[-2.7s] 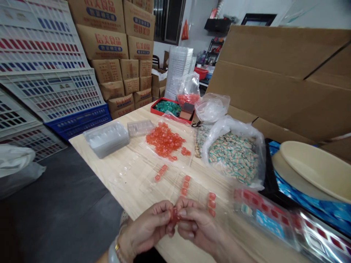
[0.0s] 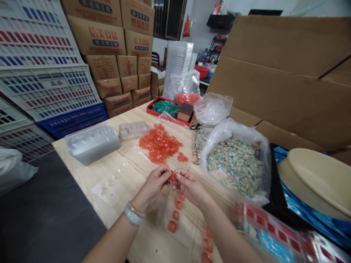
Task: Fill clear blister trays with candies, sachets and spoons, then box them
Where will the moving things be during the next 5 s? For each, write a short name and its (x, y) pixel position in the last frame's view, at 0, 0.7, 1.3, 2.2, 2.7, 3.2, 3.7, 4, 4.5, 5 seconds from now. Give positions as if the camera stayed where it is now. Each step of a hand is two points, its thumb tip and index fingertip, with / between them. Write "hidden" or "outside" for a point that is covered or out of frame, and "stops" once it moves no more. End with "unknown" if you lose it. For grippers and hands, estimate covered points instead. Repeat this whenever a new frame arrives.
red wrapped candy: (173, 177) (168, 190) (149, 207) (136, 211) (144, 202) (141, 206) (140, 211) (142, 207) (149, 195) hidden
left hand: (174, 173)/(171, 177) (166, 191)/(164, 197) (144, 207)/(143, 200) (132, 219)/(137, 204) (140, 206)/(142, 203) (139, 211)/(143, 203) (139, 212)/(144, 208) (144, 210)/(148, 207) (148, 199)/(152, 197) (156, 146)/(156, 144)
right hand: (176, 176)/(175, 178) (172, 188)/(174, 190) (157, 202)/(158, 204) (139, 212)/(137, 207) (146, 201)/(144, 199) (146, 203)/(146, 201) (144, 198)/(143, 202) (152, 185)/(149, 189) (177, 169)/(179, 169) (183, 90)/(181, 89)

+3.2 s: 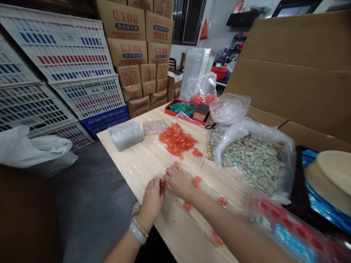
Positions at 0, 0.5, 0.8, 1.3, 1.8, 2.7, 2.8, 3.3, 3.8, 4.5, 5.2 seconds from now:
red wrapped candy: (162, 184) (161, 187) (163, 184) (169, 176) hidden hidden hidden hidden hidden hidden hidden
red wrapped candy: hidden hidden hidden hidden hidden hidden (185, 130) (182, 144) (169, 180) (151, 163) (149, 152)
left hand: (161, 187)/(164, 182) (161, 187)/(164, 185) (164, 186)/(168, 186) (168, 179)/(171, 179) (174, 139)/(174, 138) (180, 131)/(181, 128) (183, 130)/(183, 127) (178, 147)/(183, 143) (169, 182)/(169, 179) (147, 164)/(150, 165) (147, 154)/(149, 151)
right hand: (166, 182)/(166, 181) (165, 178)/(164, 181) (171, 168)/(169, 170) (193, 155)/(195, 156) (200, 91)/(198, 90) (185, 128)/(185, 128) (186, 130)/(185, 130) (183, 144)/(182, 145) (168, 175)/(171, 179) (150, 164)/(148, 163) (157, 153)/(155, 149)

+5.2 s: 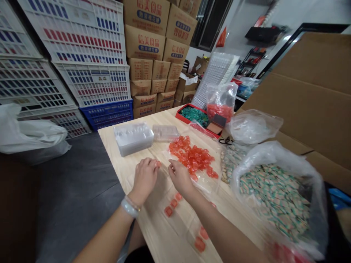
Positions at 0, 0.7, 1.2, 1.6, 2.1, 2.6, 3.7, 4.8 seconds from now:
red wrapped candy: (159, 164) (163, 165) (166, 166) stops
red wrapped candy: hidden hidden (209, 173) (206, 174) (181, 181) (158, 170) (161, 169) (161, 169)
red wrapped candy: hidden hidden hidden hidden hidden hidden (203, 177) (171, 185)
left hand: (157, 167)/(159, 163) (165, 168)/(165, 166) (200, 169)/(202, 170) (205, 174)/(209, 175) (184, 184)/(184, 186) (159, 171)/(158, 172) (200, 175)/(200, 174) (171, 186)/(172, 182)
right hand: (169, 167)/(166, 161) (200, 165)/(198, 165) (212, 171)/(209, 176) (211, 175)/(209, 179) (183, 182)/(179, 181) (158, 170)/(156, 169) (205, 179)/(198, 175) (174, 188)/(175, 190)

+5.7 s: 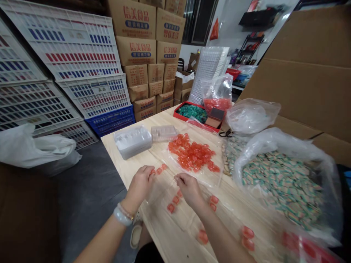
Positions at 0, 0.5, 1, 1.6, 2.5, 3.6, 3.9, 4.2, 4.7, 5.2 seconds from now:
left hand: (153, 173)/(157, 170) (156, 173)/(159, 172) (158, 170)/(160, 172) (159, 171)/(159, 164) (166, 171)/(165, 164) (199, 135)/(200, 133) (199, 141)/(199, 137) (182, 150)/(181, 149) (154, 173)/(157, 173) (157, 177)/(160, 179)
right hand: (177, 178)/(174, 182) (177, 186)/(172, 186) unknown

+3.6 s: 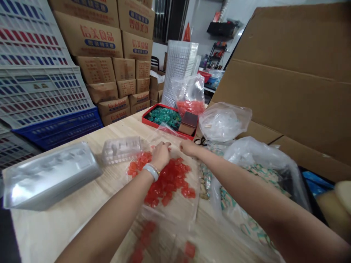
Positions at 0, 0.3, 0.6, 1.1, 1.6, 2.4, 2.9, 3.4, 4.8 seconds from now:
red wrapped candy: hidden hidden hidden hidden (189, 186) outside outside outside outside
left hand: (169, 151)/(171, 146) (165, 164)/(167, 156) (130, 198)/(135, 188) (81, 246)/(93, 238) (89, 252)/(99, 248) outside/(92, 253) (90, 260)/(102, 248) outside outside
right hand: (182, 149)/(180, 149) (183, 163)/(180, 163) (183, 165)/(179, 165) (189, 177)/(185, 175) (188, 188)/(183, 183) outside outside/(106, 260) outside outside

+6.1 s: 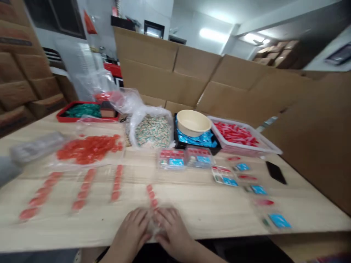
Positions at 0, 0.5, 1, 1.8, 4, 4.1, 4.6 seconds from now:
clear blister tray with red candies: (154, 205) (177, 207) (224, 172) (197, 183) (221, 175) stops
clear blister tray with red candies: (117, 183) (117, 183) (117, 183) (121, 183) (272, 203) (270, 201) (276, 202)
clear blister tray with red candies: (84, 188) (84, 188) (84, 188) (84, 188) (230, 191) (230, 192) (259, 177)
clear tray with blue sachet and spoon: (225, 176) (225, 176) (225, 176) (200, 187) (221, 180) stops
left hand: (145, 231)/(152, 220) (171, 217)/(168, 197) (222, 175)/(223, 175) (135, 214)/(131, 197) (246, 185)/(236, 188) (243, 184)/(235, 188) (255, 174)/(253, 172)
right hand: (157, 239)/(154, 216) (202, 228)/(196, 214) (242, 171)/(241, 168) (197, 183)/(197, 174) (276, 197)/(281, 195) (273, 195)/(278, 194) (277, 174)/(272, 173)

